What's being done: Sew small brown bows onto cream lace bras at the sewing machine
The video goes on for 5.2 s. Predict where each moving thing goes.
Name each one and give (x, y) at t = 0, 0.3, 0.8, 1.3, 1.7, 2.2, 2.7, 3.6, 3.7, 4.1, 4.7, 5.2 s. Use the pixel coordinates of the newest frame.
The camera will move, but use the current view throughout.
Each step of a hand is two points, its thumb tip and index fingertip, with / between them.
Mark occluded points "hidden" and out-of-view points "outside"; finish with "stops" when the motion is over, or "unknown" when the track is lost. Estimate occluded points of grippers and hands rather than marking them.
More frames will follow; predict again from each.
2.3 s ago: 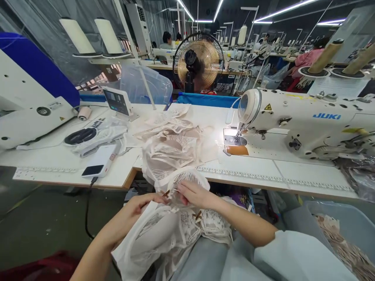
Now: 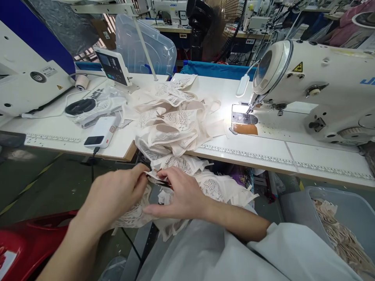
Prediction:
black thread snips: (163, 182) (224, 169) (215, 172) (165, 161) hidden hidden hidden (157, 127) (157, 126) (164, 138) (208, 153) (289, 181)
cream lace bra with brown bow: (154, 205) (182, 211) (203, 206) (196, 209) (196, 209) (196, 209) hidden hidden hidden hidden hidden hidden
cream lace bra with brown bow: (176, 165) (176, 165) (173, 167) (161, 182) (159, 183) (152, 222) (204, 207) (200, 204) (200, 204) (200, 204) (200, 204) hidden
cream lace bra with brown bow: (167, 142) (167, 142) (167, 142) (167, 142) (167, 142) (167, 142) (167, 142) (163, 156) (164, 154) (148, 170) (167, 132) (203, 211)
left hand: (141, 175)/(141, 172) (168, 207)/(165, 214) (162, 163)/(159, 160) (154, 170)/(156, 174) (149, 171)/(152, 173) (138, 188)/(147, 179) (170, 176)/(171, 176) (156, 137)/(159, 141) (156, 137)/(160, 141) unknown
right hand: (149, 201)/(157, 177) (208, 176)/(212, 177) (216, 175)/(214, 173) (160, 164)/(164, 165) (152, 164)/(156, 164) (180, 202)/(188, 189) (226, 181)/(223, 182) (157, 130)/(165, 134) (157, 129)/(164, 132) (165, 141)/(158, 142) (155, 191)/(166, 147) (263, 184)/(256, 185)

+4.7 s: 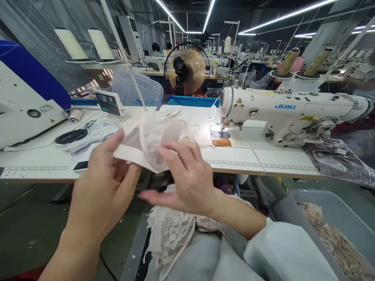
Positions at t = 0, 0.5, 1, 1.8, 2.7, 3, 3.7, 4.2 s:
black thread snips: (187, 159) (235, 165) (209, 183) hidden (177, 152) (233, 168) (207, 182) (193, 189)
cream lace bra with brown bow: (155, 144) (188, 212) (193, 220) (192, 211) (192, 211) hidden hidden hidden
cream lace bra with brown bow: (153, 144) (153, 144) (153, 144) (153, 153) (145, 173) (185, 206) (194, 203) (194, 203)
cream lace bra with brown bow: hidden (158, 128) (158, 128) (158, 128) (158, 128) (158, 128) (161, 131) (171, 159)
left hand: (135, 162)/(119, 132) (167, 194)/(161, 194) (159, 181)/(160, 181) (157, 141)/(151, 147) (146, 147)/(147, 154) (160, 204)/(166, 201) (150, 133)/(153, 131) (167, 150)/(170, 147)
right hand: (147, 182)/(155, 152) (219, 169)/(219, 174) (204, 185)/(204, 186) (158, 137)/(160, 140) (169, 162)/(173, 157) (221, 180)/(221, 176) (181, 136)/(178, 134) (192, 188)/(185, 185)

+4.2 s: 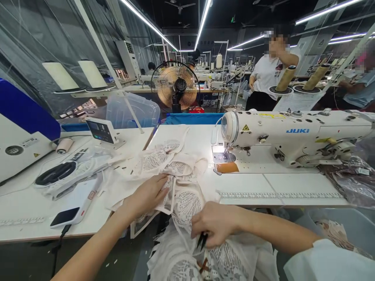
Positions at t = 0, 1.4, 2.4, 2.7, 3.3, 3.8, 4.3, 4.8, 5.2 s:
black thread snips: (202, 240) hidden (226, 189) (206, 175) (184, 160) (183, 125) (182, 129) hidden hidden
cream lace bra with brown bow: (173, 201) (168, 201) (185, 241) (208, 280) (198, 253) stops
cream lace bra with brown bow: (164, 165) (164, 165) (164, 165) (164, 165) (166, 172) (165, 171) (163, 176) (167, 181) (166, 189)
left hand: (167, 187)/(170, 180) (166, 186)/(167, 179) (140, 236)/(150, 211) outside/(187, 251) (162, 170)/(164, 170) (161, 173)/(164, 169) (168, 167)/(165, 164) (165, 159)/(170, 162) (162, 176)/(164, 166)
right hand: (201, 238)/(192, 234) (172, 178)/(177, 182) (217, 200)/(219, 195) (231, 251)/(226, 240) (186, 166)/(181, 157) (175, 129)/(172, 130) (180, 130)/(179, 130) (183, 161)/(181, 164) (164, 170)/(160, 171)

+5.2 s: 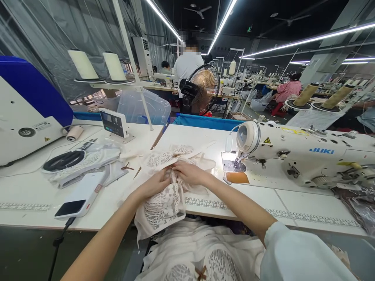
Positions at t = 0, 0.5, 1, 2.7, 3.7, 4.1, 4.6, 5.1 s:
black thread snips: hidden hidden (182, 167) (261, 212) hidden hidden hidden hidden
cream lace bra with brown bow: (173, 191) (176, 193) (180, 196) outside (198, 266) stops
cream lace bra with brown bow: (164, 158) (164, 158) (164, 158) (164, 158) (182, 175) (183, 179) (185, 180) (186, 179)
cream lace bra with brown bow: hidden hidden hidden (192, 154) (192, 154) (192, 154) (192, 154) (179, 154)
left hand: (173, 177)/(174, 167) (174, 184)/(174, 171) (175, 187)/(171, 182) outside/(169, 280) (178, 164)/(180, 159) (181, 168)/(184, 155) (184, 171)/(188, 154) (185, 168)/(185, 165)
right hand: (175, 171)/(170, 171) (173, 174)/(177, 173) (181, 170)/(185, 172) (243, 228)/(250, 223) (191, 178)/(186, 177) (191, 162)/(193, 167) (191, 161)/(193, 164) (190, 162)/(194, 168)

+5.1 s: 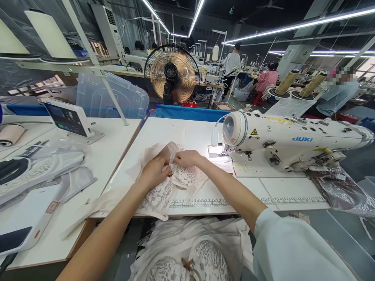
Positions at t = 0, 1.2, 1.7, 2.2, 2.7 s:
black thread snips: hidden (175, 161) (175, 164) (198, 185) (222, 236)
cream lace bra with brown bow: (170, 181) (168, 187) (169, 188) (177, 226) outside
cream lace bra with brown bow: (161, 152) (160, 150) (157, 150) (159, 170) (159, 170)
left hand: (169, 167)/(169, 163) (170, 159)/(169, 162) (166, 157)/(167, 159) (167, 194)/(152, 200) outside/(163, 257)
right hand: (174, 160)/(179, 166) (172, 162)/(179, 166) (170, 170)/(178, 168) (195, 195)/(198, 188) (227, 237)/(222, 237)

